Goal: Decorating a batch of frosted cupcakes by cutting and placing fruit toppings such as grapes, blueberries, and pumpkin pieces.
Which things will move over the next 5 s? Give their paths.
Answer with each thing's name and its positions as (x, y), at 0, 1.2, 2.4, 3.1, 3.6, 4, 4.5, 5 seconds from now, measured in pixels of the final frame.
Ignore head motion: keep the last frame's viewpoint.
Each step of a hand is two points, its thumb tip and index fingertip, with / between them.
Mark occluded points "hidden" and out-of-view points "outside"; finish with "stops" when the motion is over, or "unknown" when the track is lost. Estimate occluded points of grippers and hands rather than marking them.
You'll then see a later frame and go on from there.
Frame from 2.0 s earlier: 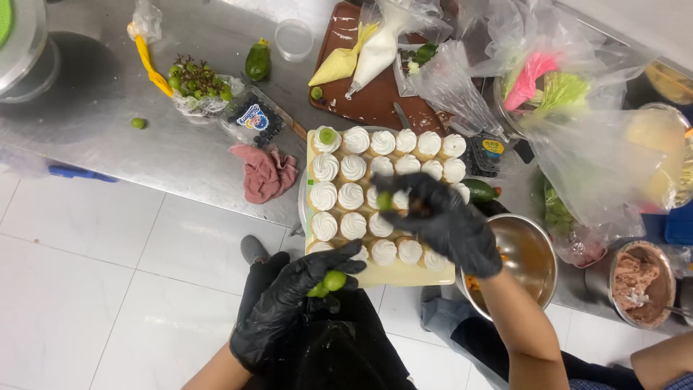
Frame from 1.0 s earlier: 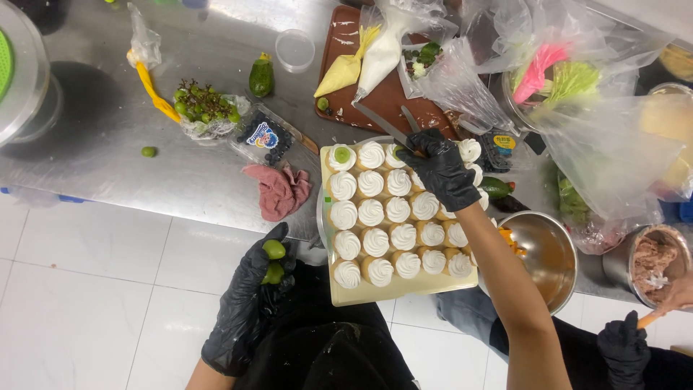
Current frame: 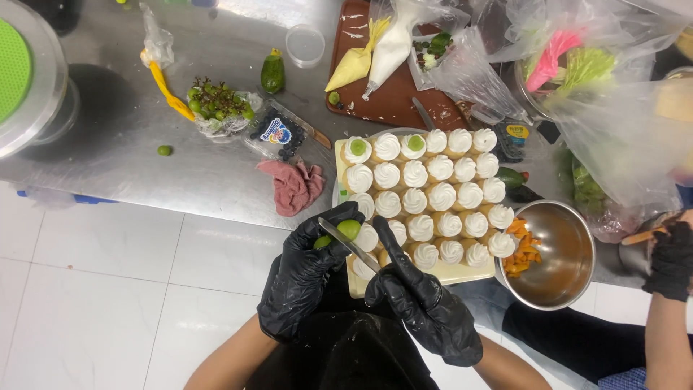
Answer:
wooden-handled knife: (366, 258) (373, 260) (407, 282) (405, 301) (396, 291) (397, 279) (405, 241) (372, 278)
green grape, halved: (348, 230) (364, 245) (391, 278) (478, 147) (469, 141) (467, 140) stops
green grape half: hidden hidden (376, 300) (377, 300) (369, 292) (365, 281) (382, 265) (379, 246)
green grape, halved: (323, 241) (333, 259) hidden hidden hidden (357, 287) (369, 281) (356, 271)
left hand: (353, 242)/(355, 211) (365, 261)/(366, 227) (376, 285)/(383, 280) (384, 285)/(396, 272) (366, 277)/(372, 257) (368, 262)/(377, 247) (377, 268)/(386, 250) (357, 272)/(376, 256)
right hand: (384, 285)/(387, 226) (390, 289)/(385, 238) (412, 294)/(402, 246) (473, 156)/(477, 139) (479, 140)/(484, 121) (459, 178)/(468, 142) (414, 269)/(410, 231) (392, 288)/(375, 262)

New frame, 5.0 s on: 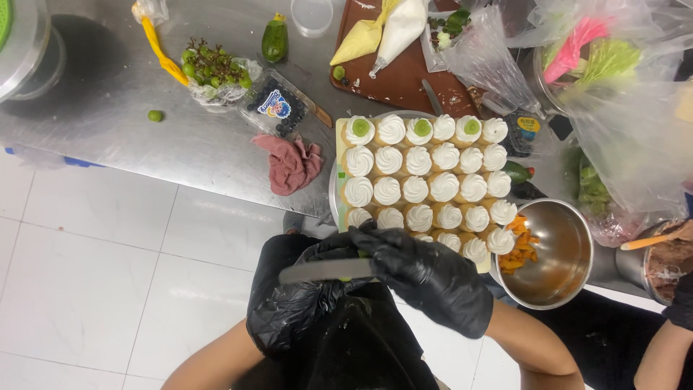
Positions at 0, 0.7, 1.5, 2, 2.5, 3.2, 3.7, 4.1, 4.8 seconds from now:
wooden-handled knife: (363, 268) (371, 212) (365, 188) (342, 254) (347, 257) (362, 250) (355, 242) (370, 249) (398, 280)
green grape half: (374, 234) (371, 201) (362, 193) (358, 190) stops
green grape, halved: (347, 258) (328, 241) (275, 227) (316, 232) (342, 240) (349, 245) (361, 255) (383, 245) (422, 227)
green grape half: hidden hidden hidden hidden hidden hidden (347, 258) (352, 263) (368, 276)
green grape, halved: hidden (317, 245) (278, 243) (291, 246) (299, 248) (311, 251) (328, 265) (336, 270) (347, 281)
left hand: (347, 260)/(369, 245) (319, 217)/(342, 208) (270, 228)/(286, 201) (318, 253)/(310, 212) (342, 263)/(344, 228) (346, 262)/(350, 240) (336, 238)/(350, 245) (347, 248)/(358, 250) (357, 262)/(367, 260)
right hand: (383, 280)/(367, 252) (372, 233)/(358, 188) (360, 201)/(360, 159) (363, 264)/(346, 212) (377, 283)/(375, 240) (378, 272)/(376, 213) (385, 275)/(357, 235) (381, 281)/(381, 249) (413, 245)/(412, 208)

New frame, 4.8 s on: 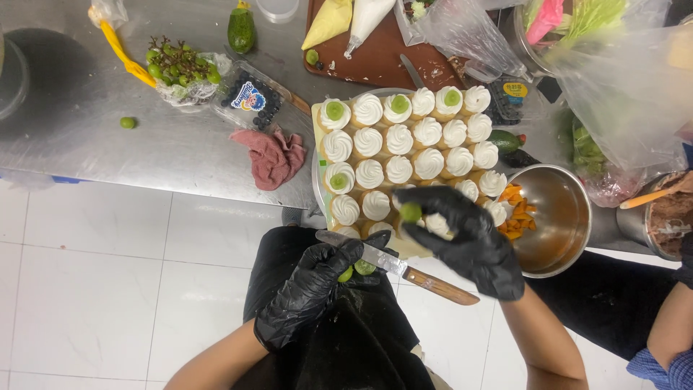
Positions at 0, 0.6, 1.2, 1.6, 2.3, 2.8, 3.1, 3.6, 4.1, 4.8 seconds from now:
wooden-handled knife: (396, 266) (385, 265) (382, 244) (397, 262) (483, 130) (475, 205) (377, 255) (364, 260) (352, 237) (361, 222)
green grape, halved: (410, 212) (404, 168) stops
green grape half: (365, 266) (348, 266) (371, 255) (415, 215) (474, 161) (457, 173) stops
green grape, halved: (344, 274) (330, 276) hidden hidden (306, 228) (344, 223) (355, 230) (341, 236) stops
left hand: (353, 254)/(363, 251) (337, 251)/(358, 243) (358, 257)/(367, 249) (386, 252)/(392, 210) (301, 236)/(312, 193) (347, 228)/(355, 194) (364, 252)/(362, 201) (348, 262)/(345, 219) (346, 250)/(346, 205) (332, 235)/(344, 221)
right hand: (404, 232)/(398, 195) (404, 176)/(406, 149) (415, 269)/(387, 225) (406, 261)/(394, 220) (470, 172)/(493, 122) (454, 227)/(454, 171) (401, 274)/(396, 230) (383, 285)/(380, 229) (373, 263)/(357, 220) (353, 256)/(354, 205)

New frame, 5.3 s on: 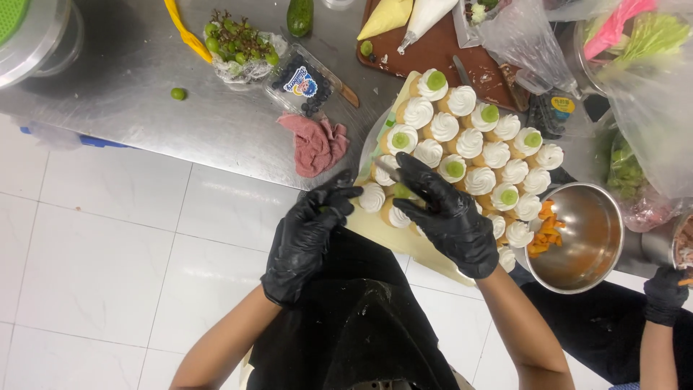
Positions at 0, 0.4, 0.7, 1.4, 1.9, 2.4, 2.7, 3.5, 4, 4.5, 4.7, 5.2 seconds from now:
wooden-handled knife: (417, 192) (382, 187) (376, 170) (358, 265) (421, 233) (432, 206) (432, 202) (441, 189) (305, 172) (284, 153) (276, 161) (485, 236)
green grape, halved: (403, 193) (371, 191) (368, 179) (379, 158) stops
green grape half: hidden (295, 210) (294, 207) (354, 214) (404, 220) (404, 208) (403, 208) (425, 217) (438, 222) stops
pink cloth: (316, 144) (316, 144) (316, 144) (316, 144) (316, 144) (316, 144) (316, 144) (316, 144) (316, 153) (297, 151) (284, 130) (284, 130)
left hand: (342, 207)/(347, 180) (296, 195)/(299, 174) (290, 195)/(294, 174) (330, 218)/(367, 203) (349, 226)/(374, 216) (319, 215)/(349, 197) (305, 210)/(331, 191) (291, 169)/(311, 152) (297, 150)/(302, 142) (281, 167)/(284, 150) (265, 146)/(254, 113) (363, 204)/(386, 179)
right hand: (402, 206)/(404, 160) (378, 204)/(371, 156) (375, 184)/(369, 148) (382, 273)/(348, 231) (410, 241)/(419, 189) (425, 218)/(427, 176) (425, 218)/(424, 178) (419, 206)/(453, 151) (305, 187)/(310, 149) (283, 168)/(277, 151) (286, 187)/(284, 158) (419, 235)/(412, 177)

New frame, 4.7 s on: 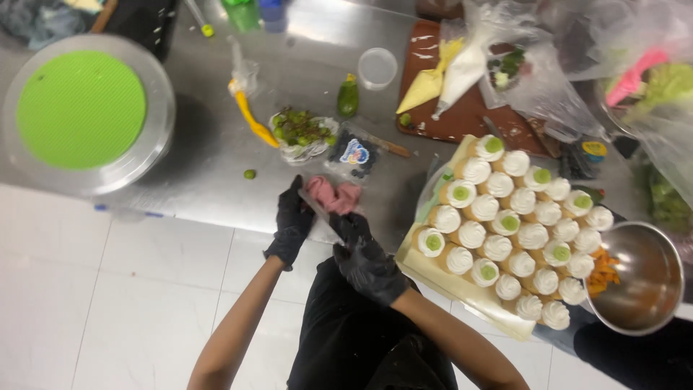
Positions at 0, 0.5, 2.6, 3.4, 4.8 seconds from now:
wooden-handled knife: (330, 223) (544, 291) hidden hidden (601, 316)
green grape half: (405, 119) (405, 119) (405, 119) hidden (560, 279)
left hand: (313, 206)/(302, 179) (423, 265)/(441, 240) (498, 373)/(483, 336) (448, 70)/(455, 53) (598, 298)/(656, 254)
right hand: (339, 246)/(338, 220) (483, 295)/(467, 240) (679, 209)/(674, 187) (677, 343)/(668, 318) (589, 311)/(589, 294)

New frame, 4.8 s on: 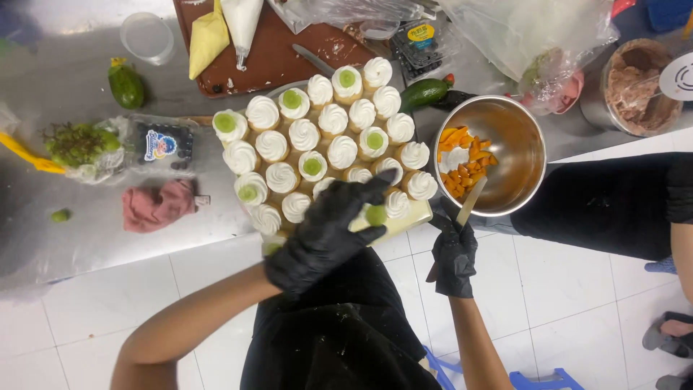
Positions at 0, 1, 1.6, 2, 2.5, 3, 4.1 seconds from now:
wooden-handled knife: (459, 222) (449, 243) (452, 246) (452, 244) (452, 247) (452, 247) (239, 248)
green grape half: (376, 214) (397, 225) (393, 230) (390, 228) (389, 227) (376, 219) (376, 219)
pink cloth: (158, 206) (158, 206) (158, 206) (158, 206) (158, 206) (158, 206) (183, 230)
left hand: (381, 232)/(392, 173) (396, 224)/(404, 179) (387, 230)/(383, 180) (390, 231)/(383, 187) (392, 232)/(385, 184) (226, 217)/(173, 192) (181, 232)/(167, 205)
right hand: (446, 222)/(446, 204) (435, 251)/(434, 228) (438, 250)/(436, 230) (436, 249)/(434, 228) (436, 254)/(432, 231) (437, 249)/(431, 229) (220, 222)/(222, 217)

